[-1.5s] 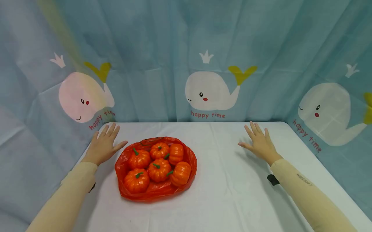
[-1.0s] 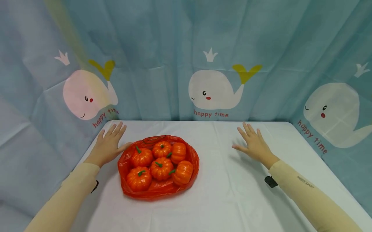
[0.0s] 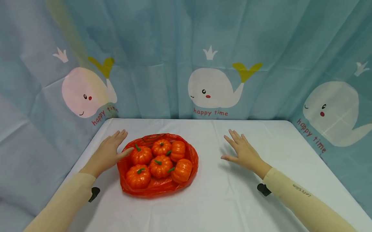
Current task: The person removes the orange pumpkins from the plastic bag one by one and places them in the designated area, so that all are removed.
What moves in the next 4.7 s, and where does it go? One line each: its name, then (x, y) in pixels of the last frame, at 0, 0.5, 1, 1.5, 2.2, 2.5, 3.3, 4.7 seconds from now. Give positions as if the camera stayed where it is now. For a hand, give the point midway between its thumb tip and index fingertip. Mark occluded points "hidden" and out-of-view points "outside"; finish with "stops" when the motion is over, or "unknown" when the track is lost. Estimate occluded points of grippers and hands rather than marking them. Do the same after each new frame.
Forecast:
left hand: (125, 142) (124, 146) (122, 148) (118, 146) (118, 148) (118, 149) (119, 153) (118, 154)
right hand: (220, 148) (215, 153) (210, 157) (202, 164) (194, 168) (190, 169) (183, 169) (176, 171)

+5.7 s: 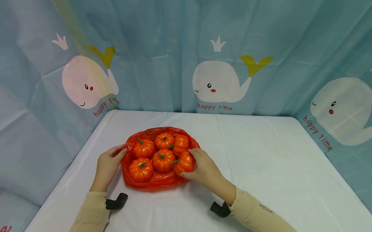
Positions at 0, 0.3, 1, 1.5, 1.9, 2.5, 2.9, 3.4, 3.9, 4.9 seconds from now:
small orange pumpkin: (185, 164) (187, 162) (193, 159) (202, 156) (209, 153) (217, 149) (220, 147) (222, 145) stops
right hand: (180, 163) (183, 162) (189, 159) (201, 156) (208, 154) (216, 149) (220, 146) (222, 144) (224, 142) (226, 141)

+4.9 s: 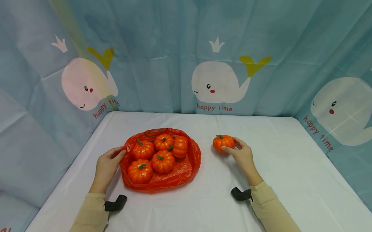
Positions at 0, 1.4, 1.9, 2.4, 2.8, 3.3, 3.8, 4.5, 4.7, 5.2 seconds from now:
right hand: (225, 142) (226, 147) (227, 147) (226, 148) (226, 149) (226, 149) (230, 144) (222, 143) (216, 143) (203, 142)

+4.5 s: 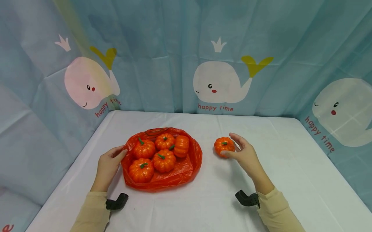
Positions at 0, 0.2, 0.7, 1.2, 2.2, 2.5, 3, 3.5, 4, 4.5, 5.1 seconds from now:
right hand: (223, 143) (217, 143) (204, 142) (195, 145) (179, 144) (177, 144) (174, 146) stops

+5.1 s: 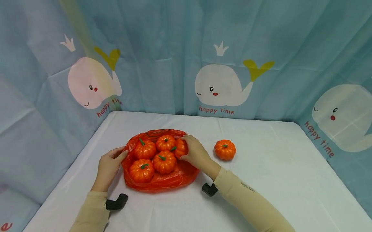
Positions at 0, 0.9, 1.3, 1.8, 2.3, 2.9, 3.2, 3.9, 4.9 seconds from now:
small orange pumpkin: (181, 148) (185, 144) (189, 143) (193, 144) (197, 147) (202, 152) (205, 154) (219, 159) (239, 160)
right hand: (176, 149) (180, 143) (185, 143) (189, 144) (194, 148) (199, 152) (204, 155) (218, 161) (240, 161)

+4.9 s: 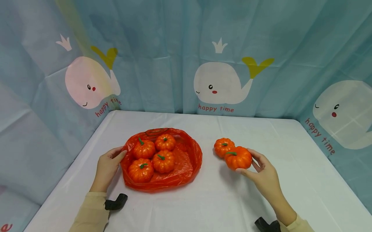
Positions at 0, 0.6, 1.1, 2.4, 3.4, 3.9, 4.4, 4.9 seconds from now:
small orange pumpkin: (238, 159) (247, 157) (251, 154) (251, 149) stops
right hand: (239, 160) (249, 157) (254, 154) (255, 148) (254, 149) (255, 151) (258, 149) (254, 155)

